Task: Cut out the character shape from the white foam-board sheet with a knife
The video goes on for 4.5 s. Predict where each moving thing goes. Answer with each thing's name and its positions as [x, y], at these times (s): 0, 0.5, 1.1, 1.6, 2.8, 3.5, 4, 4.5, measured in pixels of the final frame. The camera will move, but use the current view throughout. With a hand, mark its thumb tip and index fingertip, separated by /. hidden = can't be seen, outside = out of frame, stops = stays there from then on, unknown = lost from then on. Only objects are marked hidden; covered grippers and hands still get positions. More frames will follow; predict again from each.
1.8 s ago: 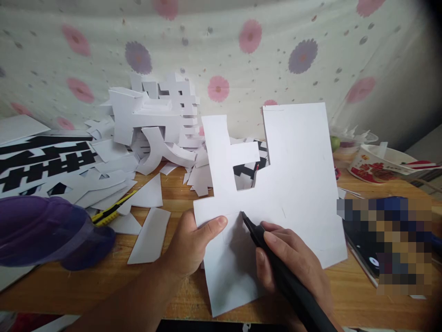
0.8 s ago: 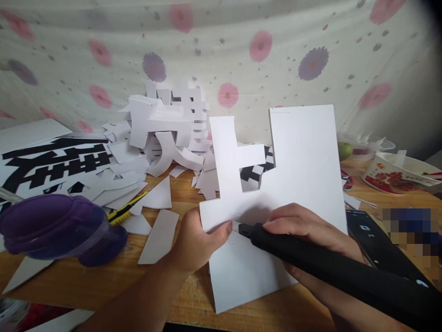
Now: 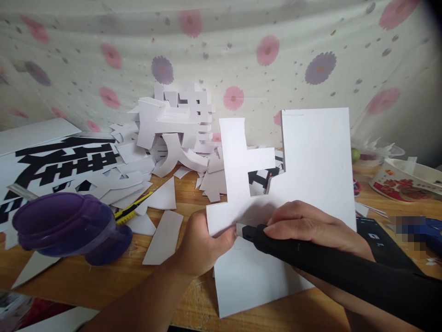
white foam-board sheet: [285, 203] [283, 204] [286, 205] [284, 204] [284, 205] [279, 206] [273, 207] [278, 210]
black craft knife: [340, 269] [338, 273] [344, 276] [348, 270] hidden [343, 284] [353, 298] [328, 295]
left hand: [239, 229]/[237, 223] [239, 229]/[235, 223] [241, 227]/[243, 215] [238, 226]/[238, 221] [237, 222]/[237, 216] [221, 211]/[227, 216] [223, 210]/[227, 211] [225, 210]/[226, 222]
right hand: [277, 247]/[265, 238] [276, 248]/[263, 240] [282, 247]/[273, 237] [291, 245]/[283, 235] unknown

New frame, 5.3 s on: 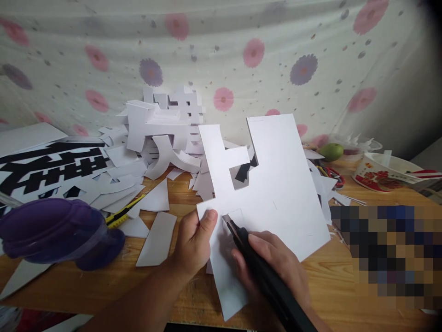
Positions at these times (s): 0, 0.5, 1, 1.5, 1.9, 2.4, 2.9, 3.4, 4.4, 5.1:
white foam-board sheet: [265, 207] [265, 205] [265, 204] [266, 204] [268, 203] [272, 208] [277, 213] [257, 202] [277, 215] [276, 213]
black craft knife: [269, 280] [267, 283] [273, 291] [277, 296] [283, 295] [277, 301] [258, 300] [282, 310] [319, 291] [321, 279]
left hand: [213, 210]/[220, 222] [213, 211]/[217, 228] [214, 211]/[215, 225] [213, 211]/[213, 225] [225, 218]/[223, 213] [228, 221]/[231, 215] [227, 225]/[230, 218] [216, 210]/[216, 206] [227, 216]/[229, 204] [232, 223]/[230, 207]
right hand: [240, 252]/[249, 236] [243, 255]/[245, 238] [248, 262]/[247, 253] [249, 266]/[249, 261] [249, 264]/[251, 258] [253, 278]/[254, 271] [252, 284]/[250, 291] [252, 314]/[264, 284] [252, 272]/[255, 255] [249, 257]/[251, 249]

